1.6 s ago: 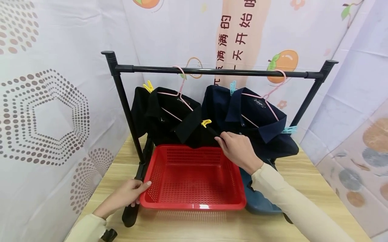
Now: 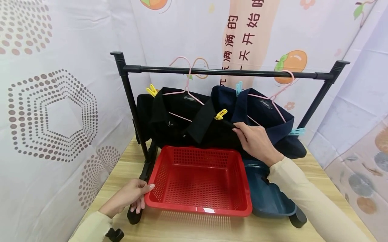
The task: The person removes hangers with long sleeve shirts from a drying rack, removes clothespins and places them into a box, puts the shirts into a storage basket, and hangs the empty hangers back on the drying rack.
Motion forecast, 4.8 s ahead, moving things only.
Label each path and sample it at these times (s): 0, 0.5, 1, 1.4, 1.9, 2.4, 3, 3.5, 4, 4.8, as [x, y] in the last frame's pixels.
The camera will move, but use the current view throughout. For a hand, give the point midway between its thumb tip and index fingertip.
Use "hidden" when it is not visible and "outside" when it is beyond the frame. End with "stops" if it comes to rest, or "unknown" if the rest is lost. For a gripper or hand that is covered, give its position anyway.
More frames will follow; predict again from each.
black shirt on pink hanger: [184, 121] [194, 128] [199, 137] [194, 156] [194, 164] [193, 170] stops
yellow clothespin: [221, 114] [237, 121] [247, 135] [238, 152] [235, 161] [233, 170] [232, 174] [233, 175] [237, 172] [236, 172]
yellow clothespin: [152, 91] [159, 100] [161, 114] [153, 142] [154, 150] [154, 158] [154, 161] [155, 161] [157, 160] [157, 167]
left hand: [148, 194] [148, 194] [148, 194] [148, 194] [148, 194] [148, 195] [141, 191] [138, 170] [145, 170] [148, 177]
right hand: [233, 130] [251, 137] [259, 149] [252, 165] [250, 177] [246, 184] [246, 189] [246, 189] [250, 186] [249, 184]

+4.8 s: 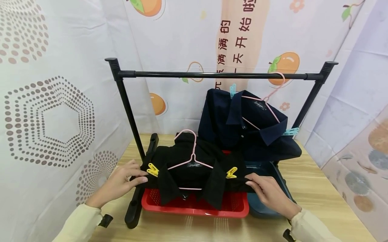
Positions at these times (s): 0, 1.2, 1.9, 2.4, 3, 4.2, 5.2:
right hand: [245, 185] [245, 177] [231, 176] [228, 172] [228, 175] [235, 169] [237, 167]

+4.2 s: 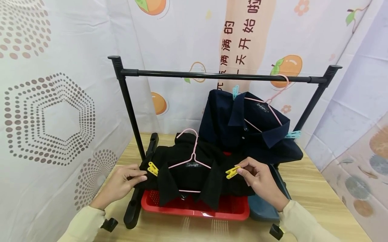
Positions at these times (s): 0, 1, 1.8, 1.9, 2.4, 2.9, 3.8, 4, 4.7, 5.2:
yellow clothespin: [232, 172] [235, 168] [242, 168] [243, 168] [252, 168] [256, 169] [266, 176] [267, 178] [266, 180] [267, 185]
right hand: [237, 171] [239, 169] [245, 168] [247, 169] [255, 168] [260, 169] [269, 176] [269, 178] [268, 180] [266, 183]

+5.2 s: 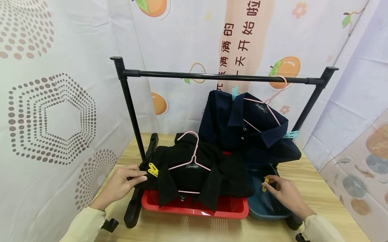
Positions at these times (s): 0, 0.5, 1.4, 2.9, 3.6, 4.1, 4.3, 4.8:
yellow clothespin: [266, 184] [264, 188] [265, 188] [263, 194] stops
right hand: [265, 183] [263, 188] [264, 193] [251, 178] [237, 178] [227, 181] [222, 183] [212, 185]

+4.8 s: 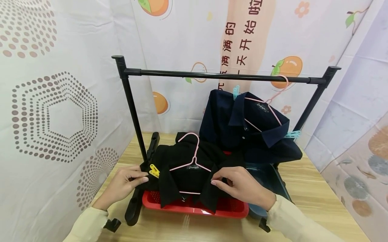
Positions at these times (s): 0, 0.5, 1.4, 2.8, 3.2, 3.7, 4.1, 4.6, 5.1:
right hand: [212, 185] [200, 186] [172, 179] [150, 175] [146, 175] [147, 177] [147, 180] [145, 179] [144, 175]

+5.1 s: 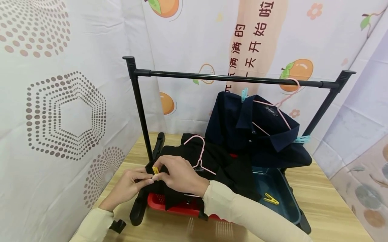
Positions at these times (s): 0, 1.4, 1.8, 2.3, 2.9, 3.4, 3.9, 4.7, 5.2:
yellow clothespin: [156, 171] [189, 168] [195, 167] [202, 166] [213, 169] [222, 163] [234, 163] [253, 171] [264, 182]
right hand: [151, 176] [186, 167] [193, 166] [202, 166] [214, 166] [224, 161] [238, 161] [257, 170] [266, 180]

